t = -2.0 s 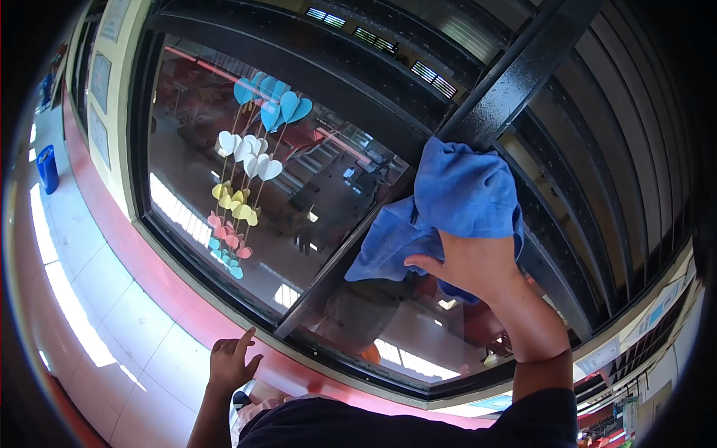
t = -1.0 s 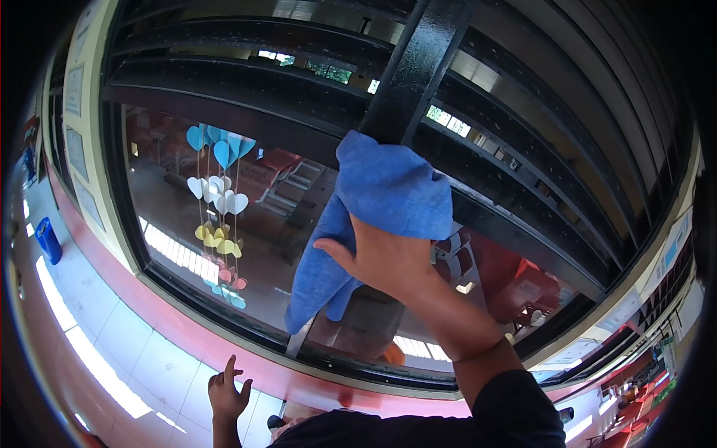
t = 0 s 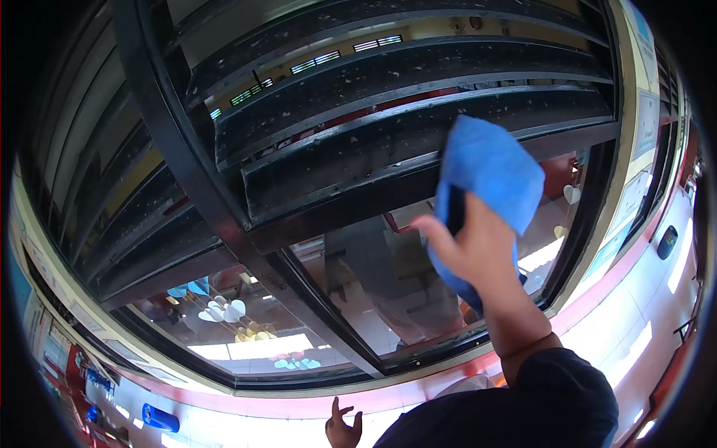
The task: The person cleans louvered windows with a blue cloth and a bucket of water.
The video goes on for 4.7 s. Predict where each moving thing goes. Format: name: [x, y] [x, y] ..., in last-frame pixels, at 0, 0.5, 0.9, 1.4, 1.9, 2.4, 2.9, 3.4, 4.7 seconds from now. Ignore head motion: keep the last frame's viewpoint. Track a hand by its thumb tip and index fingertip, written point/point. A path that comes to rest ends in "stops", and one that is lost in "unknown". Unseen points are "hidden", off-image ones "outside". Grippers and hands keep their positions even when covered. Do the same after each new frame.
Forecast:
blue cloth: [488, 185] [420, 193] [578, 139] [497, 206] [286, 265] [244, 249] [179, 170] [149, 116] [167, 110]
left hand: [358, 414]/[335, 397] [383, 391]/[359, 368] [372, 407]/[350, 386] [378, 404]/[352, 384] [368, 416]/[336, 404] [352, 432]/[318, 424] [361, 419]/[330, 411] [352, 429]/[320, 424] [347, 430]/[315, 423]
right hand: [414, 225]/[450, 182] [343, 272]/[361, 196] [539, 155]/[548, 133] [487, 226]/[506, 180] [292, 313]/[244, 256] [264, 289]/[216, 232] [181, 180]/[132, 99] [93, 101]/[101, 24] [94, 105]/[94, 30]

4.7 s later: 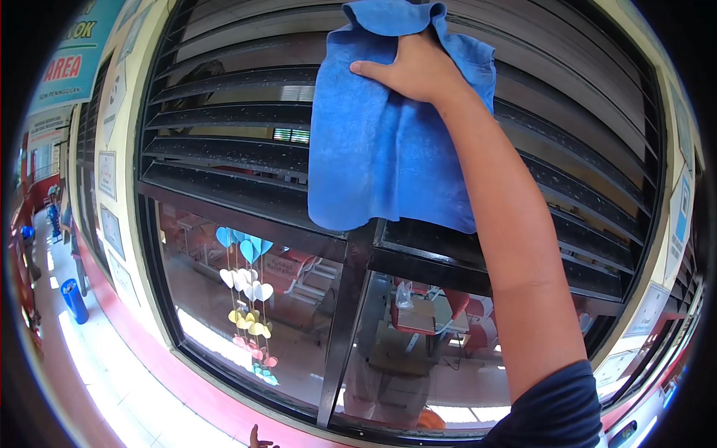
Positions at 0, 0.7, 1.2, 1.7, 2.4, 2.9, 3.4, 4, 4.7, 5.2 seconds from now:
blue cloth: [394, 129] [405, 91] [368, 200] [415, 148] [390, 117] [417, 76] [417, 82] [364, 213] [381, 220] [386, 86]
left hand: outside/[254, 425] [279, 444]/[258, 421] [289, 446]/[272, 423] [275, 447]/[254, 425] outside/[235, 433] [275, 446]/[253, 423] outside/[244, 429] outside/[241, 429] outside/[248, 431] [276, 447]/[255, 426]
right hand: [357, 66]/[390, 14] [351, 41]/outside [344, 230]/[353, 157] [371, 105]/[386, 56] [360, 55]/[379, 41] [371, 21]/[385, 0] [372, 12]/outside [353, 179]/[358, 148] [365, 189]/[359, 141] [376, 25]/outside

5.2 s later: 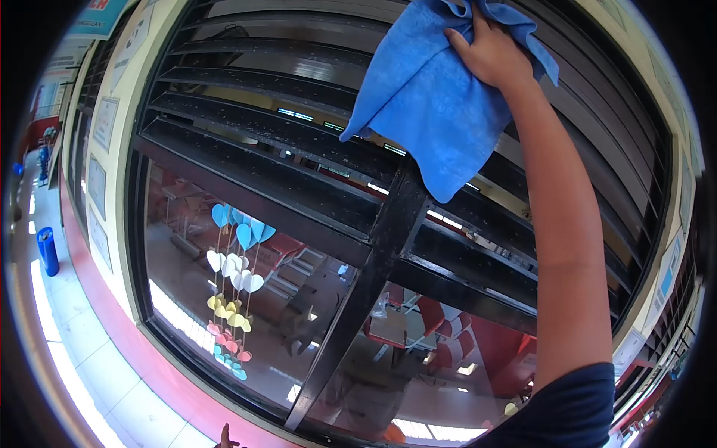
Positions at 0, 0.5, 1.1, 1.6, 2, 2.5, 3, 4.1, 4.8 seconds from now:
blue cloth: [439, 95] [439, 78] [432, 155] [426, 93] [440, 182] [500, 238] [481, 91] [553, 187] [583, 191]
left hand: outside/[225, 425] outside/[240, 429] [268, 428]/[247, 398] outside/[266, 431] [386, 378]/[387, 350] [427, 220]/[411, 200] [513, 96]/[514, 78] [600, 172]/[599, 151] [615, 186]/[616, 161]
right hand: [450, 33]/[482, 9] [433, 22]/[465, 2] [427, 108]/[459, 60] [443, 40]/[482, 22] [446, 153]/[457, 114] [555, 327]/[572, 293] [543, 328]/[549, 321] [543, 315]/[553, 304] [586, 321]/[596, 316]

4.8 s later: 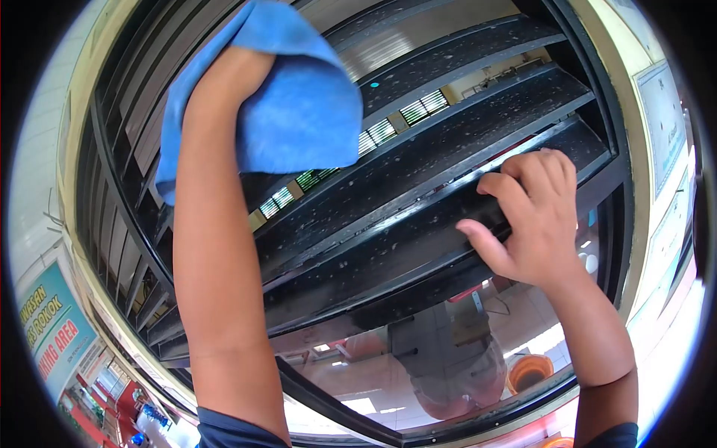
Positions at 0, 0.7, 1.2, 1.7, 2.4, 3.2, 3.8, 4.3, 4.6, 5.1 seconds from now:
blue cloth: [274, 95] outside [341, 51] [134, 206] [169, 218] [198, 154] [245, 175] [181, 247] [210, 233] [234, 204]
left hand: [276, 27]/[256, 10] outside outside [109, 162]/[115, 165] [157, 169]/[151, 160] [227, 129]/[216, 108] [265, 146]/[257, 118] [172, 207]/[166, 193] [196, 190]/[190, 175] [252, 152]/[241, 128]
right hand: [475, 223]/[494, 189] [488, 212]/[501, 195] [491, 205]/[494, 163] [496, 200]/[491, 150] [501, 200]/[492, 151] [499, 199]/[492, 154] [509, 191]/[500, 150] [505, 193]/[497, 152] [509, 193]/[501, 153] [497, 200]/[491, 160]

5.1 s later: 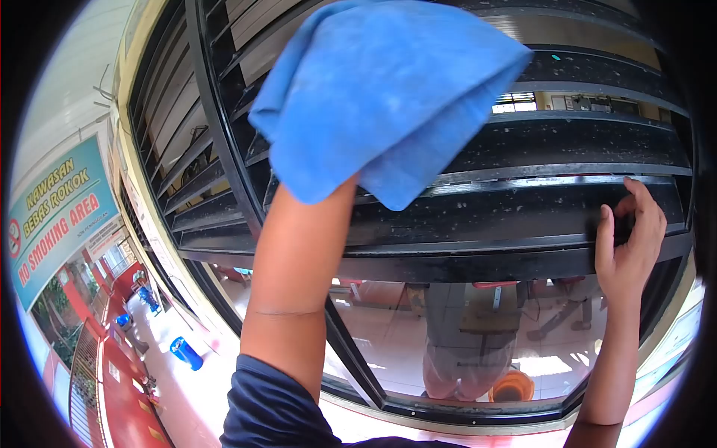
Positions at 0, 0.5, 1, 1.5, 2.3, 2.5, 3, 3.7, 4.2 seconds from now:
blue cloth: [375, 95] [506, 81] [255, 127] [255, 123] [564, 65] [489, 53] [197, 151] [203, 149] [186, 97]
left hand: [426, 52]/[416, 24] [532, 48]/[527, 21] [286, 91]/[278, 83] [295, 59]/[281, 64] [610, 58]/[616, 34] [560, 59]/[566, 45] [201, 124]/[203, 110] [211, 103]/[211, 97] [216, 44]/[216, 44]
right hand: [614, 212]/[627, 177] [620, 217]/[632, 178] [621, 215]/[630, 181] [618, 216]/[629, 183] [618, 222]/[630, 195] [618, 221]/[627, 194] [616, 211]/[624, 192] [499, 201]/[530, 146] [506, 201]/[550, 145]

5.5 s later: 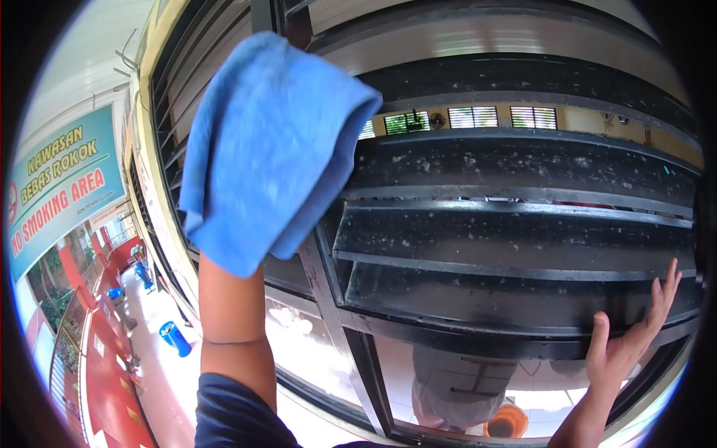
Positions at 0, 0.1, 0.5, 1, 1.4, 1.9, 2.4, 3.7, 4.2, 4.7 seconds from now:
blue cloth: [269, 148] [282, 180] [272, 109] [272, 167] [265, 267] [251, 340] [274, 376] [310, 371] [321, 310] [319, 344]
left hand: [258, 113]/[262, 93] [250, 151]/[261, 124] [298, 72]/[290, 32] [227, 119]/[253, 97] [270, 225]/[254, 189] [244, 323]/[246, 297] [259, 348]/[277, 334] [321, 379]/[339, 361] [313, 301]/[345, 274] [320, 334]/[356, 315]
right hand: [609, 308]/[659, 273] [608, 308]/[658, 274] [607, 308]/[661, 276] [614, 306]/[656, 274] [606, 304]/[651, 269] [613, 297]/[647, 267] [614, 297]/[645, 268] stops

